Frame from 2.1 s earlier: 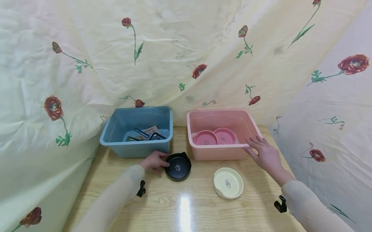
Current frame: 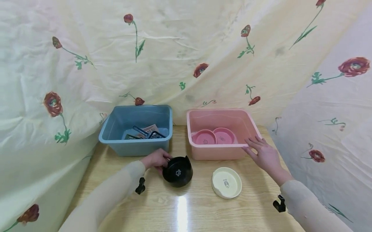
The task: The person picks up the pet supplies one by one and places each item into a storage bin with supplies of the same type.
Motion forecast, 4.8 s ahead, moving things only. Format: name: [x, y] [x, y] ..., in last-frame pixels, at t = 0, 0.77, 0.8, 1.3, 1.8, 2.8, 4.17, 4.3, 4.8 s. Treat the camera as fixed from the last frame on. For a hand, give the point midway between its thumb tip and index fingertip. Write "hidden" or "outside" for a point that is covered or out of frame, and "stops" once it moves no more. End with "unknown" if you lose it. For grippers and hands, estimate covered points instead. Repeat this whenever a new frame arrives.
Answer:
black pet bowl with paw print: [178, 171] [178, 171] [177, 169] [180, 140] [195, 118] [209, 125] [205, 137] stops
left hand: [175, 163] [177, 156] [177, 155] [182, 124] [198, 102] [213, 112] [212, 121] [212, 120] [204, 122]

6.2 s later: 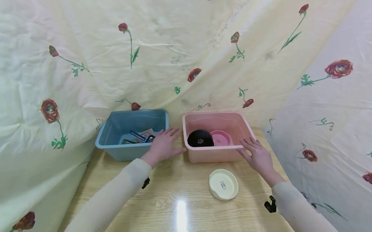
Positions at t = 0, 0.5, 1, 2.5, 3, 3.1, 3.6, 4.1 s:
left hand: [190, 140] [199, 140] [202, 139] [205, 137] unknown
right hand: [245, 146] [247, 148] [249, 158] [241, 174] [238, 175] [237, 175] [234, 176] [233, 176]

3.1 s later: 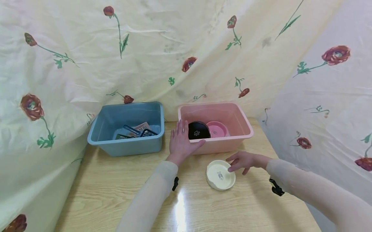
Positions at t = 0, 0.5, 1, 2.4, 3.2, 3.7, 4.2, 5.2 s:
cream pet bowl: [220, 175] [220, 175] [219, 176] [216, 181] [221, 175] [231, 146] [232, 123] [226, 127]
right hand: [234, 166] [231, 168] [230, 168] [225, 171] [227, 165] [238, 134] [238, 110] [233, 115]

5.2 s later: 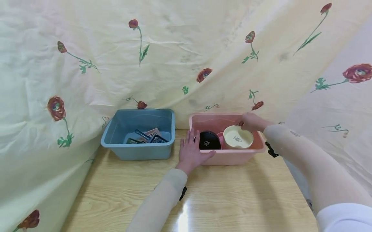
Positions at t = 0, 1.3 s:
right hand: [245, 126] [241, 134]

